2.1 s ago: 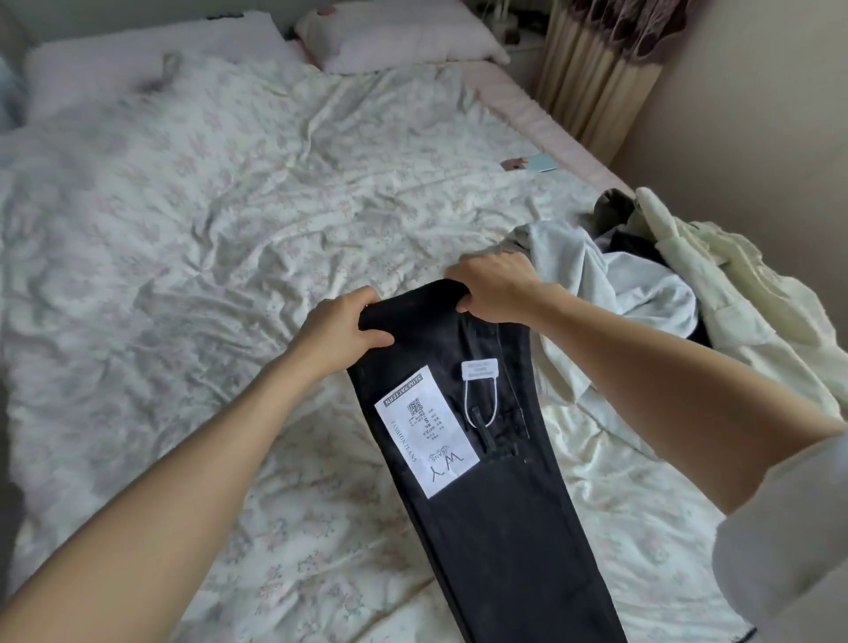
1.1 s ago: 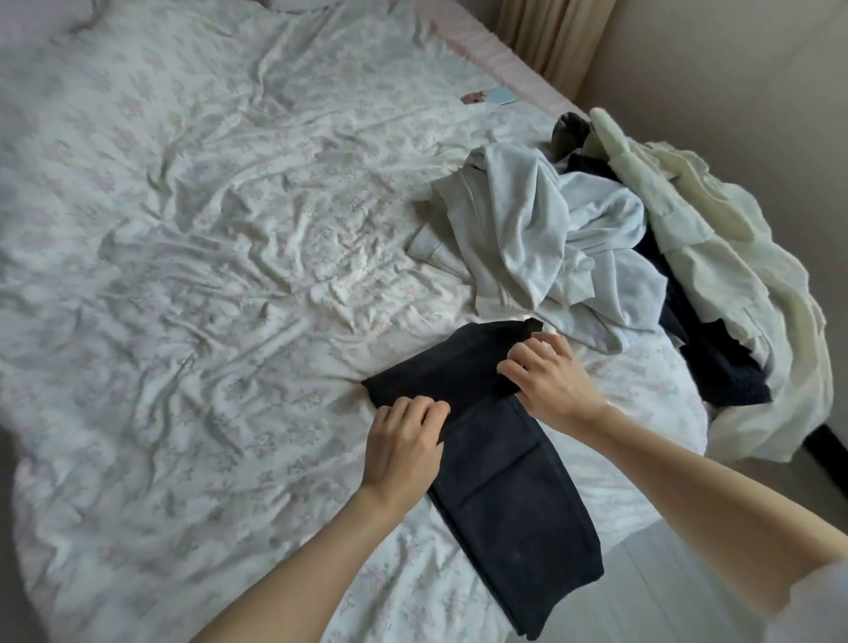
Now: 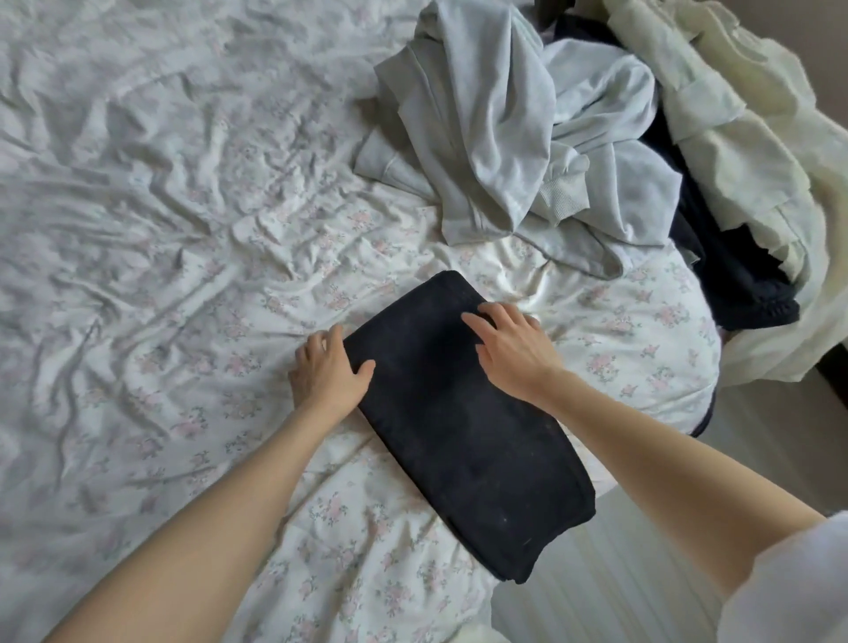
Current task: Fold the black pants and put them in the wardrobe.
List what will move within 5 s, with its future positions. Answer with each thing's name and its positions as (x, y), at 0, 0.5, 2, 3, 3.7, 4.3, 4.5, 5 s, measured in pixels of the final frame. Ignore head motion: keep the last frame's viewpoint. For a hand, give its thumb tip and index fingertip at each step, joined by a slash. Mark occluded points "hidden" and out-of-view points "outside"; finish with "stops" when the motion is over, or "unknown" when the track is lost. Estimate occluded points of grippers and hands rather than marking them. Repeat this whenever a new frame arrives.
black pants: (464, 424) (462, 422) (421, 367) (436, 382) (440, 377) (374, 378) (332, 430) (326, 432)
left hand: (368, 359)/(339, 326) (377, 369)/(369, 340) (414, 476)/(437, 458) (390, 354)/(382, 305) (406, 318)/(381, 305) (324, 347)/(295, 349) (272, 403)/(248, 413) (274, 421)/(241, 401)
right hand: (478, 339)/(464, 306) (449, 321)/(423, 294) (546, 394)/(522, 376) (488, 427)/(527, 391) (493, 401)/(544, 381) (437, 369)/(464, 302) (403, 399)/(417, 357) (392, 406)/(421, 384)

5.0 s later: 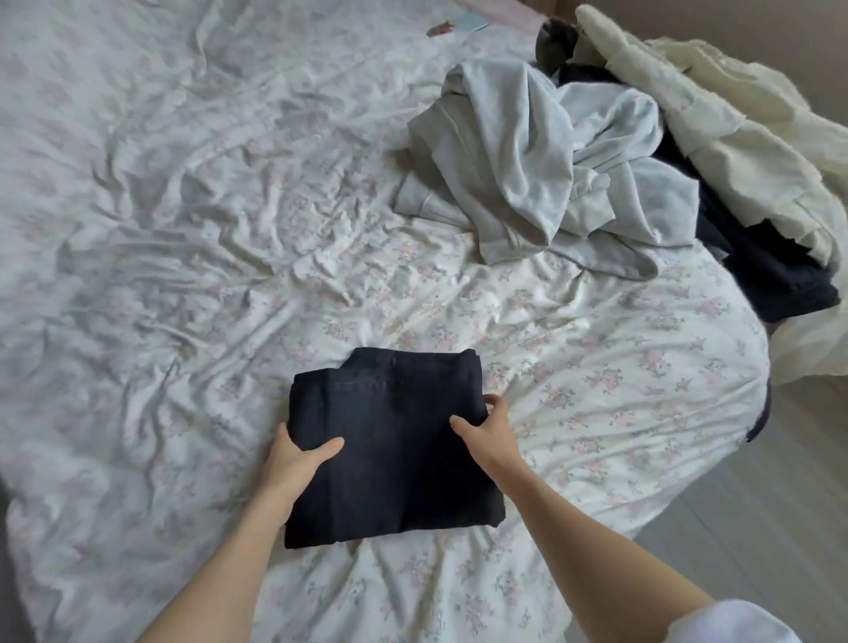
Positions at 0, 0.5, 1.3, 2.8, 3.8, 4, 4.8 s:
black pants: (392, 447) (342, 390) hidden hidden hidden hidden hidden
left hand: (343, 439)/(309, 424) (303, 402)/(243, 353) unknown
right hand: (455, 416)/(478, 395) (373, 380)/(383, 308) unknown

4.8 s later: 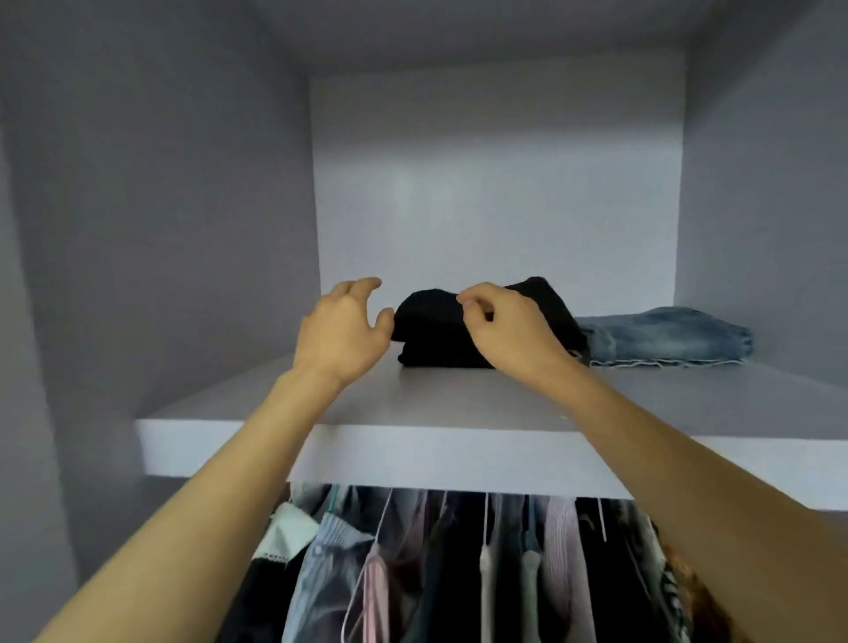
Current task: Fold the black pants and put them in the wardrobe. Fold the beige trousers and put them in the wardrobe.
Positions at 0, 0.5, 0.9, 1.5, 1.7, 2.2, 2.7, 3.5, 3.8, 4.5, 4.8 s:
left hand: (386, 306)/(375, 272) outside unknown
right hand: (470, 298)/(453, 299) outside unknown

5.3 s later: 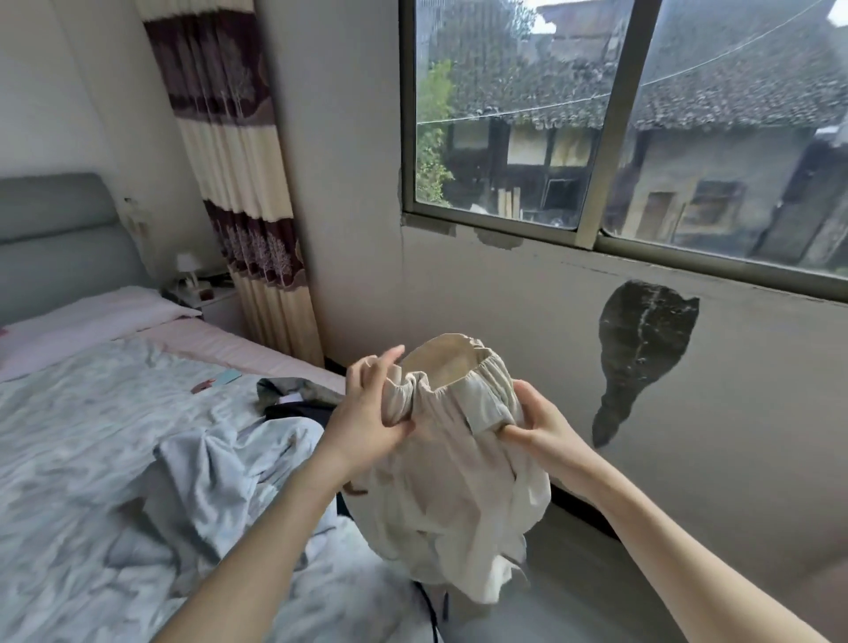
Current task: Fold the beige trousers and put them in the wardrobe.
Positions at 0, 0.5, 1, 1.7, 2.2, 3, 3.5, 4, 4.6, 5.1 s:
beige cargo trousers: (450, 484) outside outside outside outside outside outside outside outside outside
left hand: (419, 421)/(406, 344) (606, 570)/(607, 593) outside outside outside outside outside outside outside outside/(498, 536)
right hand: (502, 435)/(481, 387) (734, 626)/(691, 578) outside/(535, 603) (497, 618)/(528, 621) (489, 605)/(473, 562) (536, 564)/(571, 634) outside outside outside outside/(614, 629)

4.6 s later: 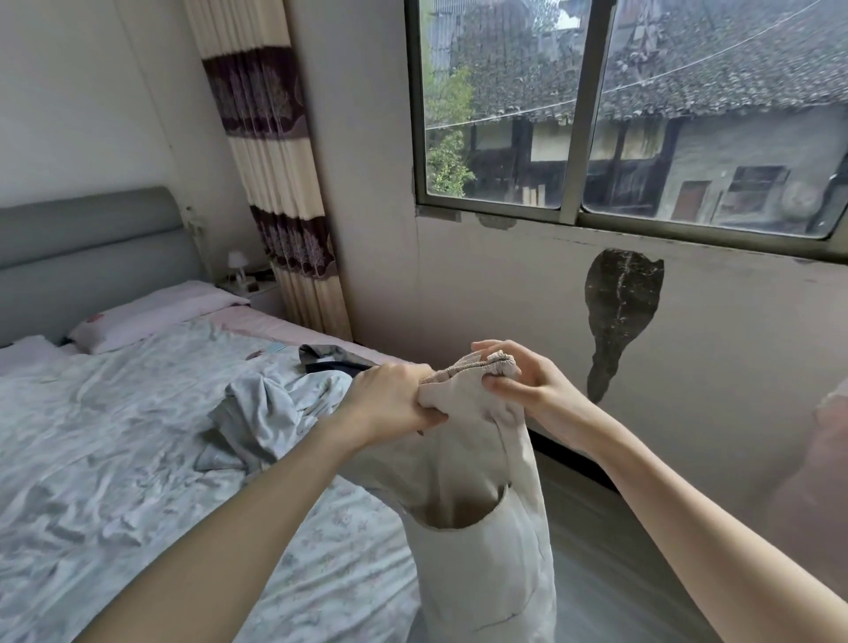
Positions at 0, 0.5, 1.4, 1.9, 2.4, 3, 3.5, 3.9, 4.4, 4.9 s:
beige cargo trousers: (477, 524) (455, 512) (508, 496) (324, 449) (124, 559) (124, 559) (180, 586) (207, 598) (214, 599) (193, 623)
left hand: (447, 410)/(422, 400) (449, 411)/(437, 342) (514, 359)/(484, 341) (244, 313)/(231, 321) outside (168, 587)/(169, 559) outside/(283, 640) (323, 606)/(321, 599) (333, 588)/(340, 575) outside/(323, 611)
right hand: (481, 380)/(469, 362) (491, 369)/(486, 368) (551, 332)/(543, 308) (289, 282)/(272, 260) (122, 452)/(121, 434) (210, 580)/(213, 561) outside outside/(394, 623) (423, 593)/(423, 593) (346, 613)/(365, 597)

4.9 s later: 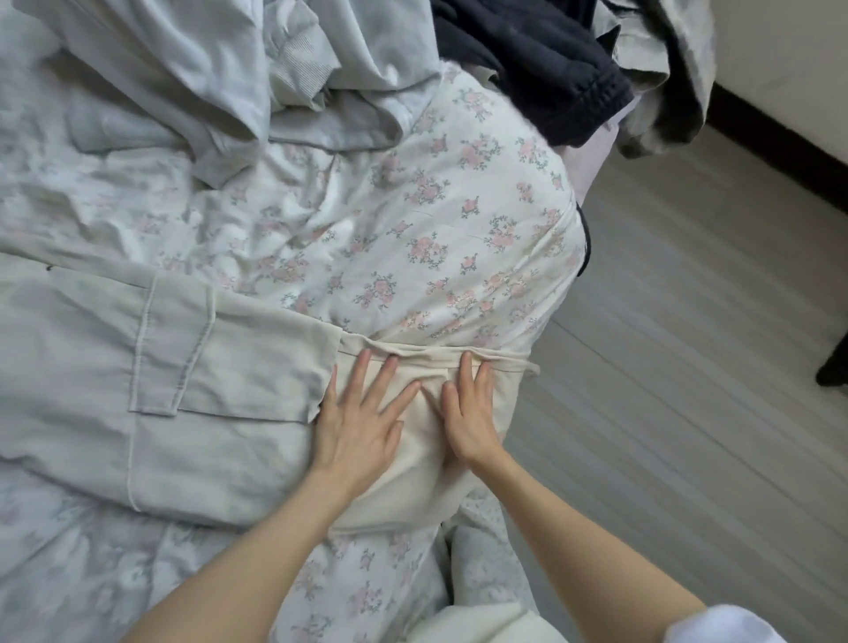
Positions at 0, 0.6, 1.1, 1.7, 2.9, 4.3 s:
beige cargo trousers: (205, 398) (205, 398) (205, 398) (128, 369) outside (145, 346)
left hand: (397, 425)/(411, 381) (124, 426)/(144, 397) outside outside outside (12, 336)/outside
right hand: (448, 381)/(466, 352) (227, 337)/(213, 312) (49, 341)/(35, 317) outside outside (86, 264)/(74, 245)

